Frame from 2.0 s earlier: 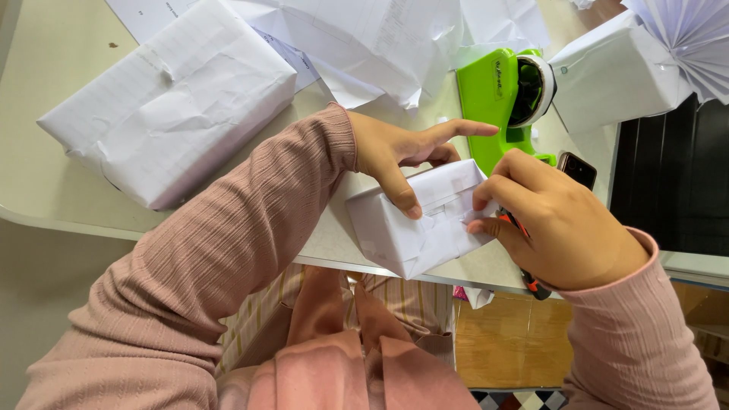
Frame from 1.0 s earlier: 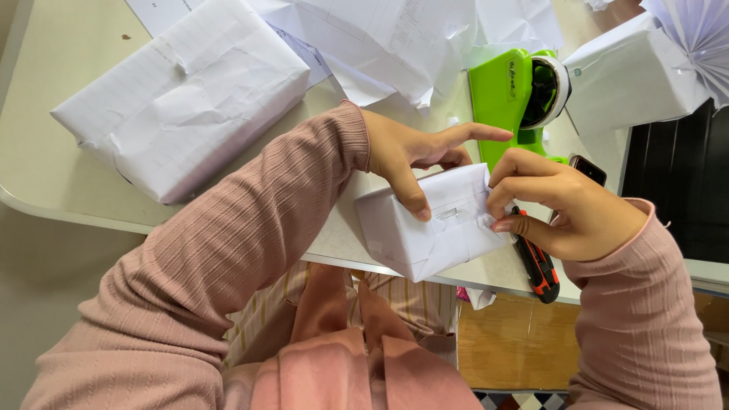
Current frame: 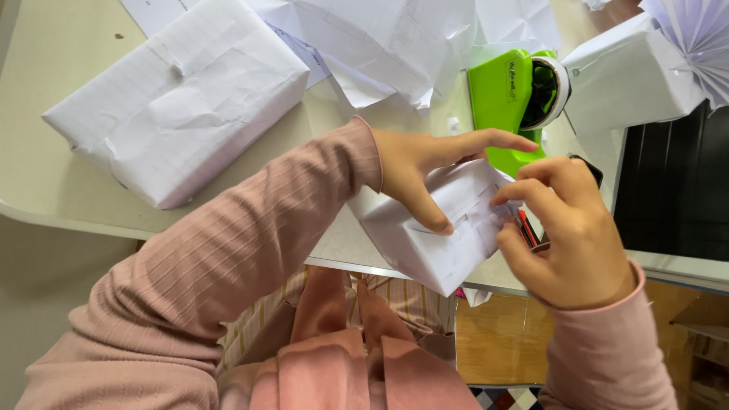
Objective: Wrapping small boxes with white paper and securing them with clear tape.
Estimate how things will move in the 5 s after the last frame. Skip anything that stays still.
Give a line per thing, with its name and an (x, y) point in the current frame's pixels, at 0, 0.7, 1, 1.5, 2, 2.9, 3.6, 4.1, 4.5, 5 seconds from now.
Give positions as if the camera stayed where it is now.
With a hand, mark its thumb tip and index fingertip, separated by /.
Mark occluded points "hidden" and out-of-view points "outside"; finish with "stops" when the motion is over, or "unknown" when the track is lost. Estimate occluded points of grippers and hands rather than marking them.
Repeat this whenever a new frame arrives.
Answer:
tape scrap with torn white paper: hidden hidden hidden (521, 223) (536, 245) (570, 280) (490, 128) (466, 128) (452, 128) (453, 115)
left hand: (447, 231)/(532, 146) (445, 230)/(527, 157) (445, 233)/(531, 169) (441, 227)/(530, 170) (439, 224)/(525, 172) (440, 235)/(524, 182) (488, 103)/(466, 105) (443, 92)/(440, 100) (449, 129)/(445, 134) (451, 148)/(409, 121)
right hand: (509, 218)/(502, 200) (482, 209)/(488, 214) (487, 212)/(486, 216) (524, 230)/(526, 234) (545, 248)/(545, 250) (572, 294)/(583, 286) (500, 140)/(497, 133) (553, 140)/(544, 137) (584, 151)/(571, 146) (577, 151)/(563, 148)

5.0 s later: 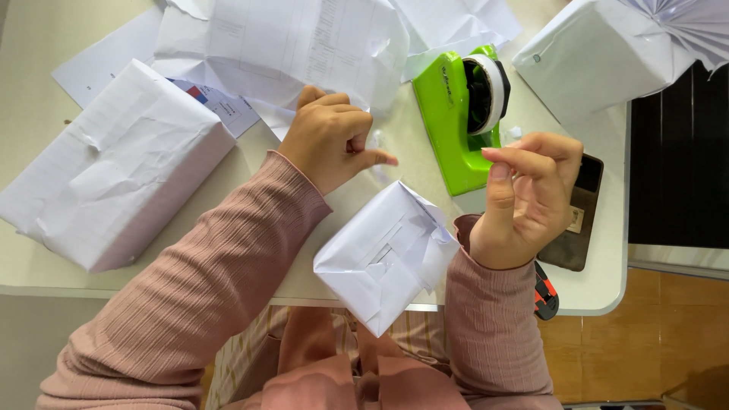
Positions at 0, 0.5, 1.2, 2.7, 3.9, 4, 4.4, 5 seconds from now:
small box wrapped in white paper: (385, 255) (385, 255) (385, 255) outside outside outside outside outside
tape scrap with torn white paper: (392, 134) (389, 121) (371, 128) hidden hidden hidden hidden hidden
left hand: (399, 167)/(345, 149) (384, 125)/(366, 135) (343, 134)/(327, 124) outside outside outside outside outside
right hand: (503, 160)/(487, 158) (471, 157)/(462, 149) (469, 202)/(456, 194) outside outside outside outside outside

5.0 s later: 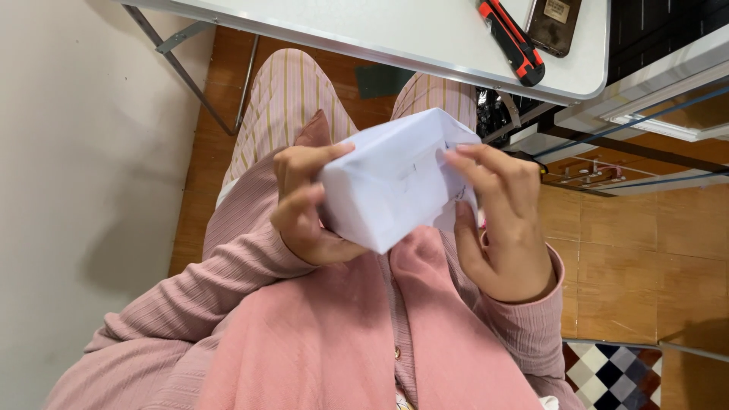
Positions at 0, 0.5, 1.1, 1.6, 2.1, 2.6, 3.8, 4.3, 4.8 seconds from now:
small box wrapped in white paper: (396, 179) (404, 170) (417, 174) (412, 166) (410, 163) (413, 155) (413, 148) (407, 147) (413, 148)
left hand: (384, 228)/(323, 190) (415, 181)/(355, 85) (414, 165)/(372, 93) (415, 166)/(358, 88) (415, 165)/(351, 84) (409, 154)/(346, 80) (409, 152)/(335, 76) (405, 145)/(334, 76) (412, 146)/(340, 75)
right hand: (469, 200)/(452, 159) (430, 201)/(433, 184) (432, 200)/(434, 200) (439, 180)/(439, 197) (449, 173)/(433, 195) (430, 183)/(431, 178) (431, 180)/(441, 181) (425, 173)/(435, 173) (443, 157)/(434, 176)

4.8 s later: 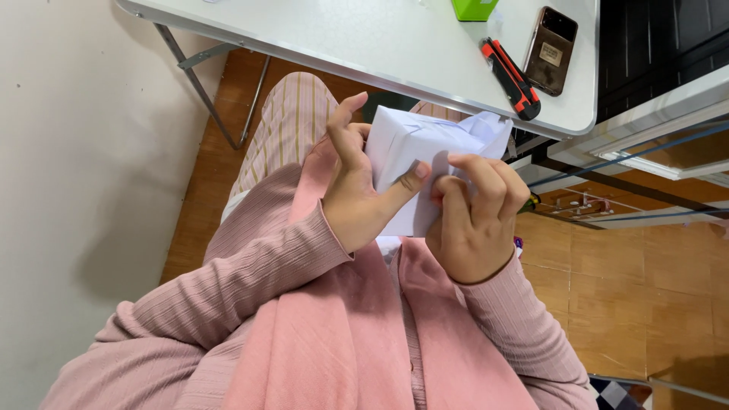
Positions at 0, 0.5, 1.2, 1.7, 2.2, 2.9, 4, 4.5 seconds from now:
left hand: (426, 166)/(361, 100) (422, 164)/(363, 101) (424, 169)/(363, 103) (426, 174)/(368, 106) (426, 176)/(370, 111) (426, 179)/(372, 112) (421, 169)/(368, 107) (409, 159)/(360, 105)
right hand: (454, 179)/(444, 195) (449, 198)/(449, 198) (455, 188)/(445, 195) (471, 203)/(444, 209) (469, 216)/(441, 215) (467, 215)/(442, 221) (444, 198)/(425, 207) (455, 216)/(446, 220)

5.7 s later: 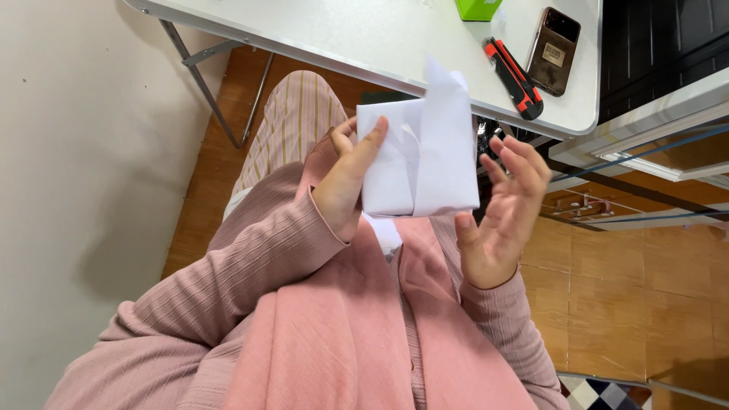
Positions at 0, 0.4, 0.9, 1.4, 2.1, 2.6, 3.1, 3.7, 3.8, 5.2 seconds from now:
small box wrapped in white paper: (417, 157) (445, 154) (458, 161) (447, 158) (446, 161) (444, 165) (444, 158) (442, 156) (439, 156) (438, 162)
left hand: (380, 121)/(363, 121) (403, 124)/(394, 131) (437, 195)/(405, 129) (435, 202)/(388, 125) (431, 197)/(388, 129) (423, 200)/(388, 135) (412, 192)/(382, 129) (425, 190)/(384, 128) (425, 193)/(384, 131) (442, 202)/(399, 111)
right hand: (465, 212)/(505, 155) (471, 199)/(509, 163) (484, 192)/(512, 179) (484, 189)/(505, 187) (463, 214)/(506, 201) (474, 204)/(495, 209) (515, 204)/(527, 202) (473, 186)/(515, 193) (466, 178)/(493, 177) (486, 177)/(482, 185)

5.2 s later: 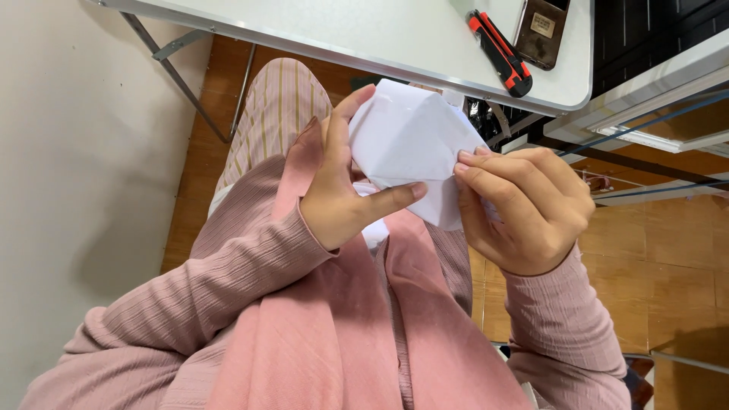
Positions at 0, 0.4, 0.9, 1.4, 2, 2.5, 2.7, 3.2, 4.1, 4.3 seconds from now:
small box wrapped in white paper: (415, 148) (413, 145) (410, 150) (409, 149) (407, 150) (401, 151) (400, 150) (402, 153) (352, 90) (367, 70)
strip of tape with paper residue: hidden hidden hidden hidden hidden (441, 178) (440, 177) (502, 171) (552, 30) (552, 30)
left hand: (422, 190)/(372, 94) (420, 188)/(366, 86) (415, 182)/(375, 93) (414, 185)/(374, 96) (412, 189)/(372, 96) (408, 191)/(364, 96) (409, 194)/(363, 96) (397, 187)/(353, 93) (350, 165)/(196, 82) (374, 148)/(243, 74)
right hand: (464, 162)/(461, 171) (466, 161)/(461, 170) (453, 177)/(459, 170) (442, 171)/(452, 168) (450, 173)/(459, 173) (456, 176)/(461, 179) (461, 174)/(465, 181) (529, 163)/(528, 164) (561, 180)/(554, 175) (557, 144)/(566, 134)

